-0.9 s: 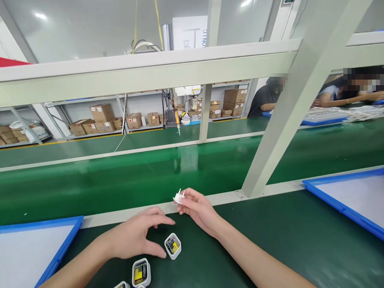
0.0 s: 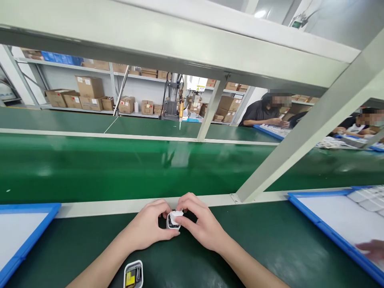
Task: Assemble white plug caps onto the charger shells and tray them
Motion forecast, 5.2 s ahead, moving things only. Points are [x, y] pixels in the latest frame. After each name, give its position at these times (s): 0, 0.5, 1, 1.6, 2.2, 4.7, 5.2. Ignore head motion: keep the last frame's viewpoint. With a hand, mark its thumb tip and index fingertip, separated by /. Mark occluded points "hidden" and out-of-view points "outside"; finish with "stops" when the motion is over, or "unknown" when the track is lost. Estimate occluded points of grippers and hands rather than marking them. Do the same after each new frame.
left hand: [177, 231]/[168, 223] [177, 230]/[168, 222] [177, 230]/[168, 222] [177, 229]/[168, 222] [176, 230]/[167, 222] [167, 201]/[161, 211] [170, 201]/[165, 205]

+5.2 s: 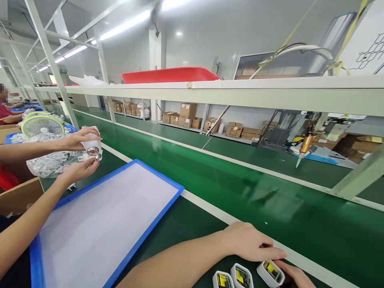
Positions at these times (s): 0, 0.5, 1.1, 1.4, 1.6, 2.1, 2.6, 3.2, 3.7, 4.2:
white charger shell with circuit board: [242, 278] [242, 278] [242, 278] [242, 278] [242, 278] [242, 278] [242, 278] [242, 278] [242, 278] [240, 268]
white charger shell with circuit board: [223, 282] [223, 282] [223, 282] [223, 282] [223, 282] [223, 282] [223, 282] [223, 282] [223, 282] [229, 275]
white charger shell with circuit board: hidden [269, 271] [269, 254] [269, 259] [270, 261] [273, 267] [266, 271] [259, 278] [259, 278] outside
left hand: [284, 257]/[270, 257] [283, 253]/[270, 252] [270, 235]/[263, 244] [272, 236]/[265, 246] [275, 239]/[264, 247] [275, 236]/[263, 248] [272, 242]/[260, 253] [271, 237]/[261, 251] [271, 237]/[260, 249] [271, 238]/[257, 247]

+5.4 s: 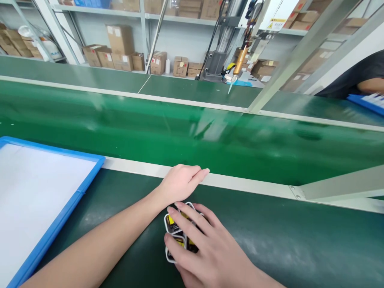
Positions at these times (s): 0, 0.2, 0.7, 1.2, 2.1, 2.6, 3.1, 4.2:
white charger shell with circuit board: [189, 209] [195, 204] [208, 199] [208, 199] [208, 199] [208, 198] [207, 194] [193, 189]
white charger shell with circuit board: [173, 222] [176, 211] [200, 212] stops
white charger shell with circuit board: [192, 242] [194, 233] [203, 233] stops
white charger shell with circuit board: [174, 248] [178, 233] [184, 235] stops
left hand: [207, 170]/[198, 185] [203, 163]/[199, 178] [207, 170]/[200, 185] [214, 186]/[199, 194] [215, 190]/[215, 190] [216, 226]/[217, 187] [208, 220]/[220, 186] [200, 189]/[201, 178]
right hand: [176, 254]/[166, 240] [186, 238]/[171, 225] [229, 187]/[225, 181] [216, 192]/[213, 190] [221, 188]/[215, 187] [212, 194]/[213, 188] [214, 188]/[215, 187] [207, 208]/[213, 199]

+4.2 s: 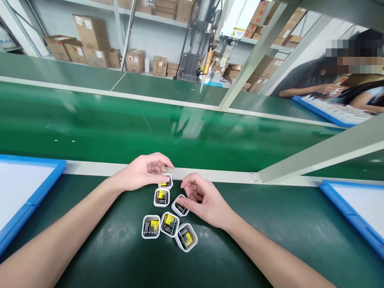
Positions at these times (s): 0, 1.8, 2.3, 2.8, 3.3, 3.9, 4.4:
white charger shell with circuit board: [165, 182] [173, 176] [180, 183] [187, 189] [183, 199] [184, 184] [179, 183]
white charger shell with circuit board: [181, 206] [191, 215] stops
white plug cap: hidden outside [64, 221] [212, 172] [187, 185] [190, 176] [193, 179]
left hand: [171, 181]/[173, 170] outside [217, 197]/[238, 187] [185, 198]/[190, 185] [189, 203]/[193, 185] [191, 197]/[186, 178] [186, 193]/[197, 176]
right hand: [178, 198]/[185, 189] [190, 167]/[188, 167] [213, 180]/[204, 176] [212, 163]/[207, 159] [189, 181]/[182, 162] [193, 177]/[190, 176] [196, 180]/[192, 176]

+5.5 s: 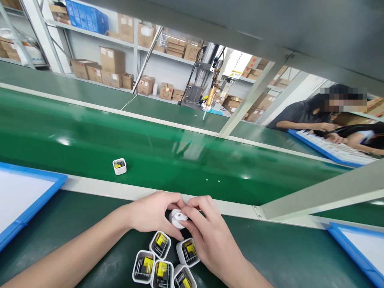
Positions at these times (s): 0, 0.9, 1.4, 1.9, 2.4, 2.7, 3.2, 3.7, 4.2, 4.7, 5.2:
white charger shell with circuit board: [176, 220] [174, 220] [174, 213] [175, 211] [175, 213] [174, 212] [278, 259] [357, 264] outside hidden hidden
white plug cap: [179, 216] [178, 217] [182, 212] [185, 213] [186, 214] [185, 212] [308, 271] outside outside hidden hidden
white charger shell with circuit board: [119, 166] [119, 166] [119, 166] [119, 166] [119, 166] [119, 166] [119, 166] [119, 166] [119, 166] [239, 191] [174, 227]
left hand: [184, 243]/[186, 218] [182, 252]/[181, 218] [182, 238]/[186, 202] [189, 230]/[185, 212] [185, 228]/[186, 213] [186, 226]/[186, 212] [191, 222]/[190, 207] [188, 220]/[186, 213] [190, 220]/[188, 224] [186, 207]/[186, 214] [170, 169]/[173, 182]
right hand: [190, 216]/[180, 217] [190, 222]/[182, 224] [186, 212]/[184, 207] [189, 214]/[184, 210] [188, 216]/[183, 213] [188, 214]/[183, 214] [309, 267]/[302, 260] outside outside [235, 184]/[233, 179] [184, 218]/[173, 205]

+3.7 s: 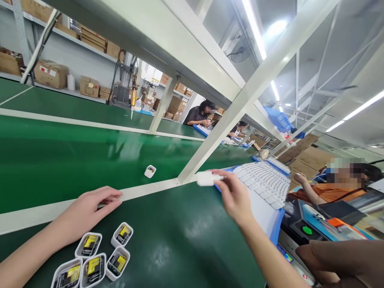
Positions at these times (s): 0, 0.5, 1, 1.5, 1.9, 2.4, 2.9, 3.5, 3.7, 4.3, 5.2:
white charger shell with circuit board: [205, 178] [233, 189] hidden hidden hidden hidden hidden hidden hidden hidden hidden
white plug cap: [215, 178] [239, 186] hidden hidden hidden hidden hidden hidden hidden hidden hidden
white charger shell with circuit board: [150, 171] [150, 171] [159, 164] [107, 211] stops
white plug cap: hidden hidden hidden hidden hidden hidden [34, 210] [142, 178] [142, 176] [153, 170] [136, 180]
white charger shell with circuit board: hidden hidden hidden hidden hidden hidden hidden hidden hidden [137, 181] [127, 179]
left hand: [122, 200]/[122, 198] [123, 198]/[124, 204] [119, 190]/[121, 197] [96, 162]/[103, 174] [99, 163]/[106, 173] unknown
right hand: [216, 177]/[214, 173] [237, 172]/[240, 177] [160, 162]/[159, 159] [115, 198]/[103, 194] [123, 188]/[113, 188] unknown

